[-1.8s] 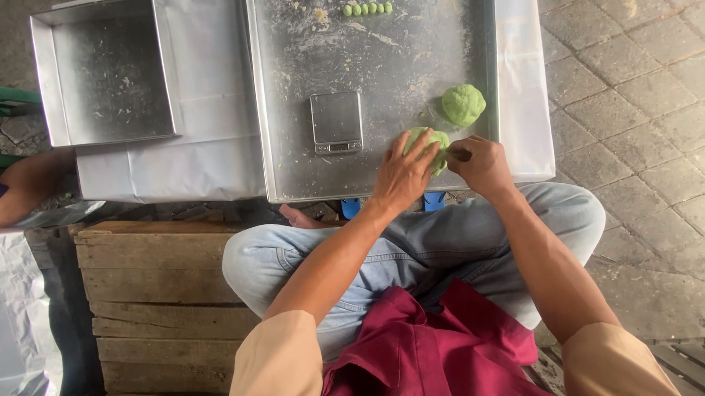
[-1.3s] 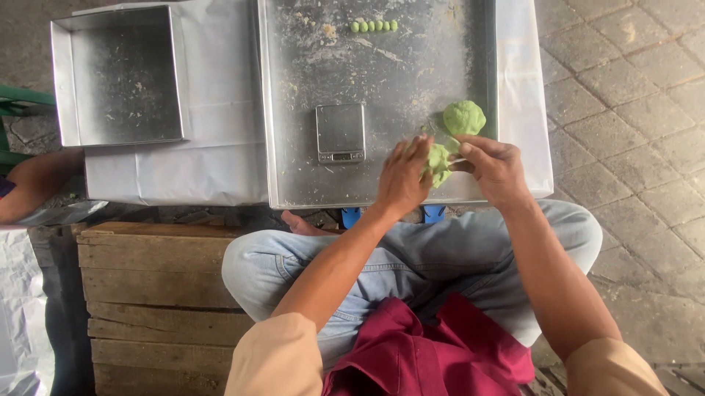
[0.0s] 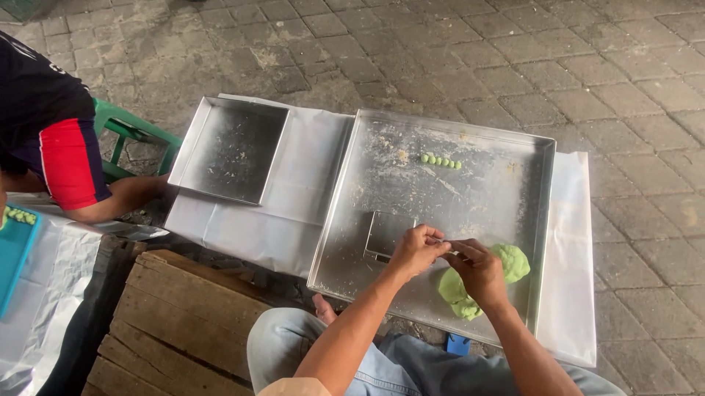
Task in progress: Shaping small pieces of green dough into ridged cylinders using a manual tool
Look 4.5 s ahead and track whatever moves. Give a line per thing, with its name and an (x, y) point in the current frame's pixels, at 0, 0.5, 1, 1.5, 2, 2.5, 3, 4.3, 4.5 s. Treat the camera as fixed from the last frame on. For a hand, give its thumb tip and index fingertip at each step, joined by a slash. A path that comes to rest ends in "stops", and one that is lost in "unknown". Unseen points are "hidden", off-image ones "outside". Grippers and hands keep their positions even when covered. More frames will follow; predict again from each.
small green dough ball: (446, 244) hidden hidden hidden hidden hidden hidden (452, 234) (429, 199)
left hand: (446, 246)/(438, 238) (465, 254)/(473, 249) (466, 248)/(498, 256) (474, 245)/(496, 245) (472, 251)/(495, 258) (435, 303)/(439, 241) (474, 256)/(488, 230) (457, 233)/(456, 225) (434, 203)/(430, 198)
right hand: (442, 254)/(445, 243) (478, 240)/(471, 213) (475, 253)/(492, 212) (445, 308)/(443, 240) (482, 265)/(484, 213) (462, 266)/(476, 213) (477, 263)/(491, 212) (491, 231)/(509, 205) (496, 227)/(511, 205)

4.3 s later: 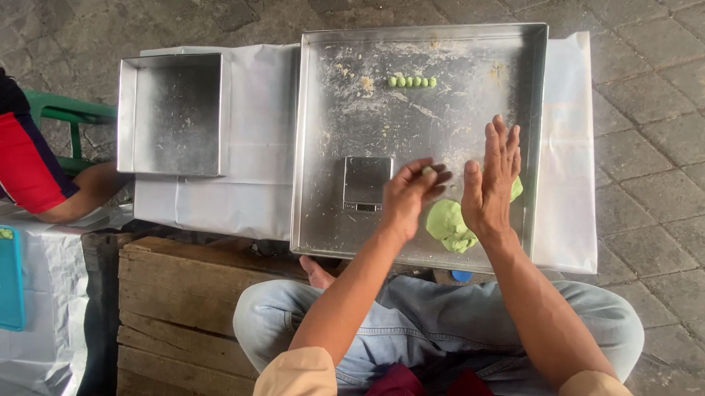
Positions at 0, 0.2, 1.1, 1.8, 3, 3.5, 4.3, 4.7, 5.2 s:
small green dough ball: (427, 172) (397, 136) (383, 83) stops
small green dough ball: hidden hidden hidden hidden hidden (501, 212) (373, 187) (366, 183) (394, 187)
left hand: (432, 171)/(431, 160) (402, 139)/(399, 134) (381, 89)/(385, 74) (400, 157)/(390, 124) (451, 267)/(457, 226) (459, 259)/(453, 219) (383, 186)/(384, 178) (358, 188)/(359, 174) (393, 189)/(393, 185)
right hand: (467, 164)/(488, 126) (473, 158)/(490, 126) (475, 153)/(494, 123) (498, 184)/(494, 175) (465, 235)/(471, 234) (498, 226)/(503, 208) (486, 214)/(479, 203) (481, 215)/(476, 206) (444, 218)/(444, 196)

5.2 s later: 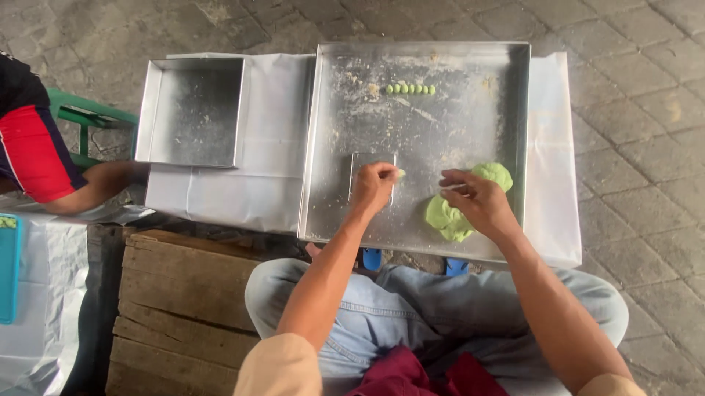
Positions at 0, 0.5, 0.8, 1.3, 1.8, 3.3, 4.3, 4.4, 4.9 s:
small green dough ball: (399, 174) (432, 175) hidden hidden hidden hidden hidden hidden hidden
left hand: (398, 175)/(399, 172) (429, 165)/(437, 174) (428, 167)/(436, 163) (440, 176)/(450, 163) (455, 201)/(451, 216) (421, 151)/(439, 163) (439, 167)/(464, 167) (422, 176)/(432, 137) (425, 173)/(438, 160)
right hand: (445, 194)/(446, 175) (431, 179)/(440, 167) (423, 192)/(429, 163) (434, 185)/(418, 154) (442, 174)/(436, 140) (423, 225)/(410, 160) (440, 185)/(448, 127) (429, 197)/(431, 139) (427, 211)/(425, 147)

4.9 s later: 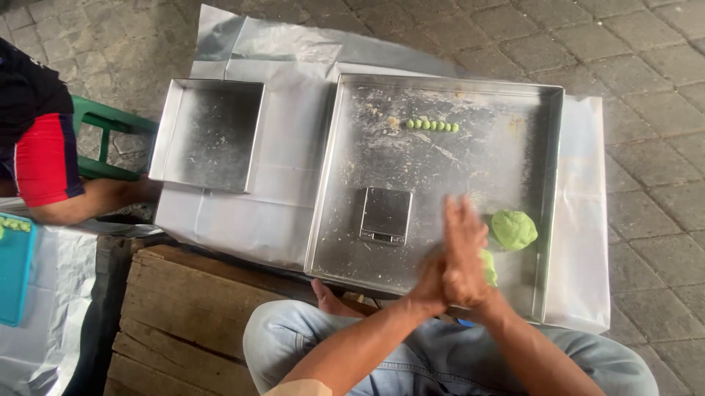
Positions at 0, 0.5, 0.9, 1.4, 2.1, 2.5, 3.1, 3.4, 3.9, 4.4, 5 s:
small green dough ball: hidden hidden hidden (412, 157) (409, 131) (406, 130) (412, 133) (452, 193) (443, 212) (459, 222) (411, 228)
left hand: (444, 233)/(459, 215) (448, 221)/(462, 218) (464, 244)/(469, 237) (422, 160)/(417, 150) (411, 136)/(407, 125) (407, 135)/(405, 125) (413, 137)/(412, 129) (450, 195)/(447, 186) (442, 215)/(439, 206) (447, 220)/(450, 212) (415, 218)/(426, 214)
right hand: (444, 279)/(446, 204) (456, 247)/(466, 189) (484, 213)/(501, 171) (496, 194)/(516, 170) (492, 190)/(516, 169) (487, 192)/(512, 170) (485, 190)/(510, 167) (466, 201)/(473, 187) (443, 219)/(448, 212) (467, 227)/(467, 225) (472, 273)/(475, 275)

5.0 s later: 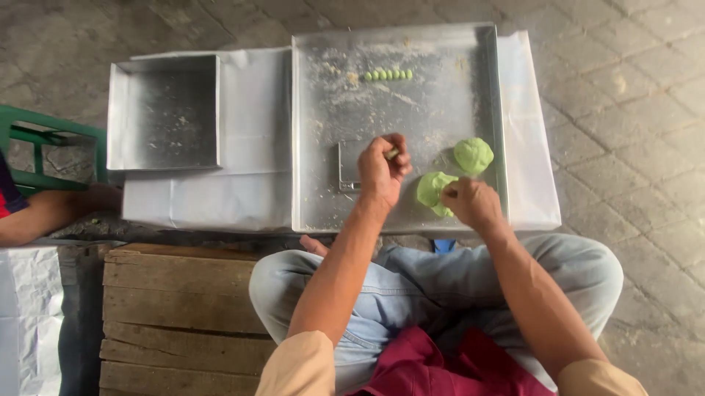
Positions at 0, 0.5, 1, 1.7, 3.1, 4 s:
left hand: (393, 143)/(402, 137) (410, 183)/(419, 157) (401, 147)/(441, 136) (409, 140)/(440, 138) (423, 160)/(423, 164) (441, 162)/(432, 161)
right hand: (447, 197)/(450, 199) (444, 155)/(442, 141) (419, 162)/(418, 106) (409, 169)/(411, 109) (420, 189)/(429, 155) (431, 171)/(444, 151)

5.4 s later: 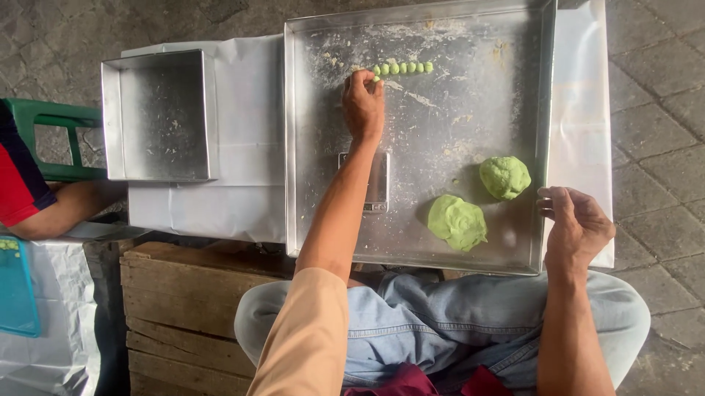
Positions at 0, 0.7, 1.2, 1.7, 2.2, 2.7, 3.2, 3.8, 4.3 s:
small green dough piece: hidden hidden hidden hidden hidden (512, 240) (471, 236) (399, 185) (362, 176)
left hand: (380, 83)/(373, 76) (378, 82)/(372, 74) (368, 97)/(354, 80) (443, 246)/(439, 226) (450, 262)/(466, 227) (453, 262)/(464, 222) (481, 248)/(477, 216) (398, 189)/(396, 174) (365, 184)/(355, 165)
right hand: (559, 185)/(551, 189) (552, 185)/(546, 189) (529, 202)/(527, 194) (471, 241)/(480, 222) (476, 235)/(484, 227) (517, 237)/(525, 232) (537, 250)/(508, 205) (520, 238)/(504, 208) (512, 238)/(500, 211)

